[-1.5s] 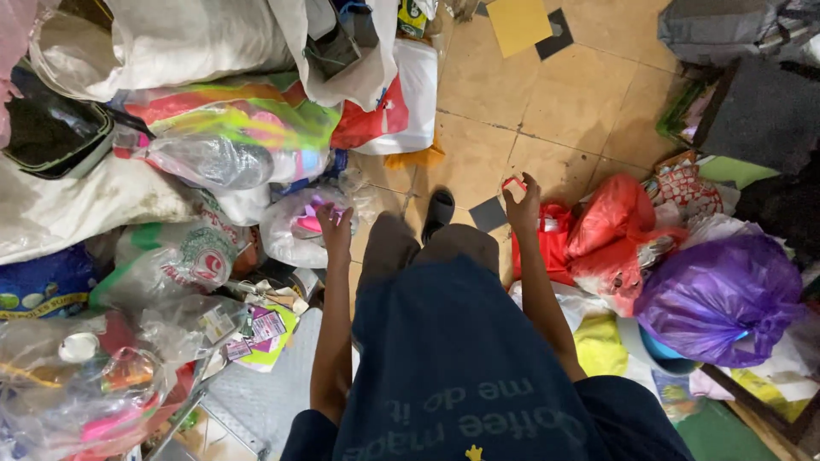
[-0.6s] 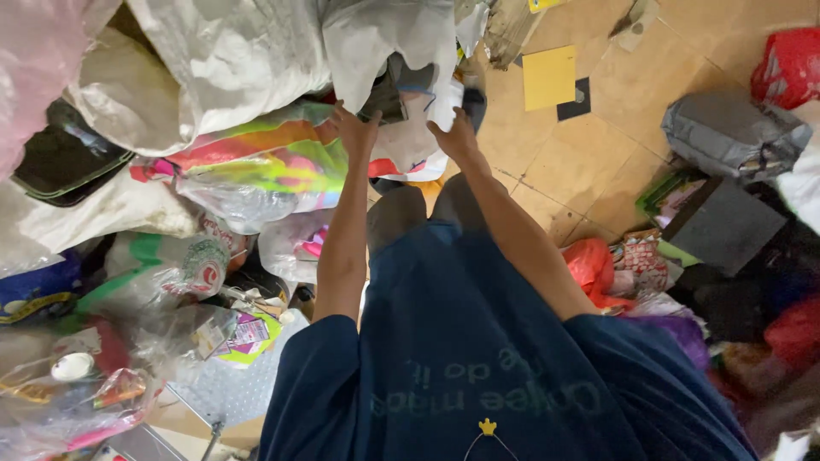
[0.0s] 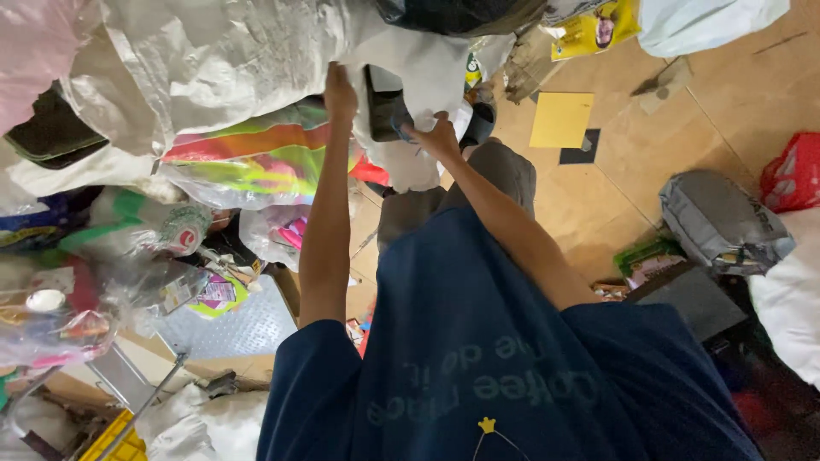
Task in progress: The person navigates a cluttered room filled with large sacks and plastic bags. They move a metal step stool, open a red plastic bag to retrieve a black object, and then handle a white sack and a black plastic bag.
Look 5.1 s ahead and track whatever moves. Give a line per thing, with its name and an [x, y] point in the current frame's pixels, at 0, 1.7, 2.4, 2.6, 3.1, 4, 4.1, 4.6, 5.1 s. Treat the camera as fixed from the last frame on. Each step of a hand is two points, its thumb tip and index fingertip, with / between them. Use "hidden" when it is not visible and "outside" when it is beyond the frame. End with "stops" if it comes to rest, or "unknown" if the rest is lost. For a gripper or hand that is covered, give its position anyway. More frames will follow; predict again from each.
white woven sack: [413, 87] [431, 60] [433, 106] [438, 114] [432, 105] [454, 74] [456, 77] [490, 81] [473, 136]
large black plastic bag: [455, 13] outside [694, 56] [714, 177] stops
grey-brown open box: [387, 109] [387, 109] [387, 109] [387, 109] [387, 109] [455, 111] [451, 108] [508, 107] [528, 170]
left hand: [340, 65]/[341, 64] [359, 70]/[356, 75] [372, 70]/[373, 79] [380, 79]/[382, 83] [379, 70]/[378, 73] [377, 69]/[381, 82] [376, 69]/[380, 82] [375, 67]/[377, 80] [358, 156]/[366, 156]
right hand: [409, 131]/[435, 111] outside [576, 49]/[607, 39] [547, 62]/[571, 46] [461, 141]/[492, 116] [424, 135]/[438, 107] [420, 141]/[428, 127] [519, 108]/[520, 95] [525, 150]/[528, 137]

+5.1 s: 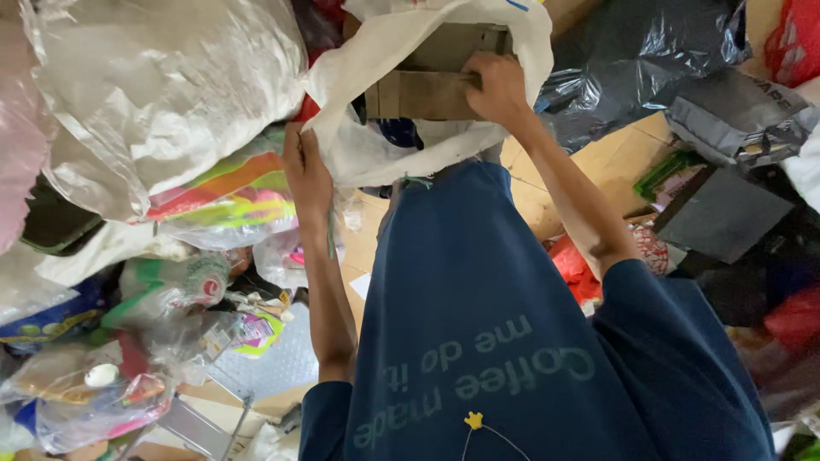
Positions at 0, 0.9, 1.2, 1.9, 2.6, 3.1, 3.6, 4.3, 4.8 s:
white woven sack: [416, 87] [388, 112] [427, 98] [350, 14] [253, 51] stops
white plastic bag stuffed with cardboard: [467, 73] [467, 73] [467, 73] [467, 73] [467, 73] [467, 73] [467, 73] [462, 77] [503, 34]
grey-brown open box: [436, 79] [360, 93] [360, 93] hidden hidden hidden hidden hidden hidden
left hand: [308, 129]/[317, 129] [307, 151]/[312, 150] [394, 126]/[396, 114] [172, 17]/[150, 12] [383, 154]/[381, 150] [409, 170]/[404, 168] [489, 96]/[487, 76] [461, 122]/[456, 122] [513, 101]/[512, 112]
right hand: [470, 84]/[468, 71] [458, 118]/[464, 103] [521, 99]/[522, 96] outside [543, 228]/[543, 227] [519, 270]/[523, 270] [550, 89]/[559, 85] [484, 94]/[484, 92] [573, 65]/[567, 59]

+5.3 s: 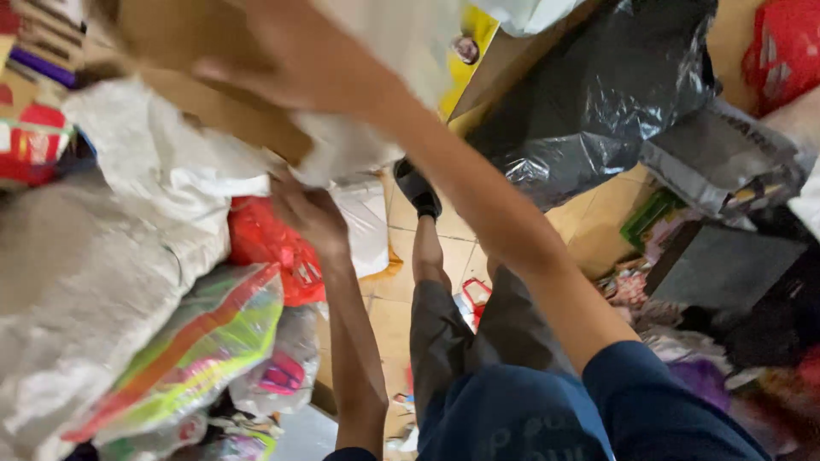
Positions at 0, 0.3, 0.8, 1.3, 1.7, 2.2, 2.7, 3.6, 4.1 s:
large black plastic bag: [596, 102] [596, 102] [596, 102] [596, 102] [596, 102] [619, 100] [655, 132] [525, 251] [392, 428]
white plastic bag stuffed with cardboard: [301, 77] [293, 29] [291, 11] [319, 27] stops
left hand: [290, 180]/[290, 162] [252, 91]/[258, 81] [252, 95]/[265, 86] [429, 158]/[426, 159] [554, 108]/[537, 110] [594, 95]/[582, 86] [601, 207]/[582, 202] [498, 276]/[488, 270] [417, 386]/[419, 381]

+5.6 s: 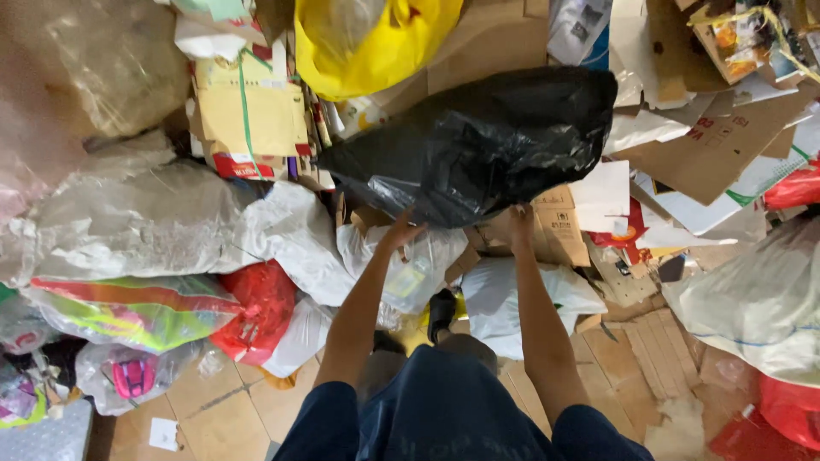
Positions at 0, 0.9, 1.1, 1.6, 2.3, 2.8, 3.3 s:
large black plastic bag: [477, 143] [496, 165] stops
yellow printed bag: [374, 41] [406, 116] [407, 129] [378, 146] [378, 119] [377, 126] [377, 126]
left hand: [429, 223]/[414, 200] [342, 119]/[344, 102] [368, 146]/[359, 122] [360, 198]/[353, 163] [338, 148]/[343, 143] [378, 239]/[356, 214] [289, 321]/[283, 304]
right hand: [512, 205]/[521, 201] [482, 269]/[497, 256] [451, 233]/[458, 214] unknown

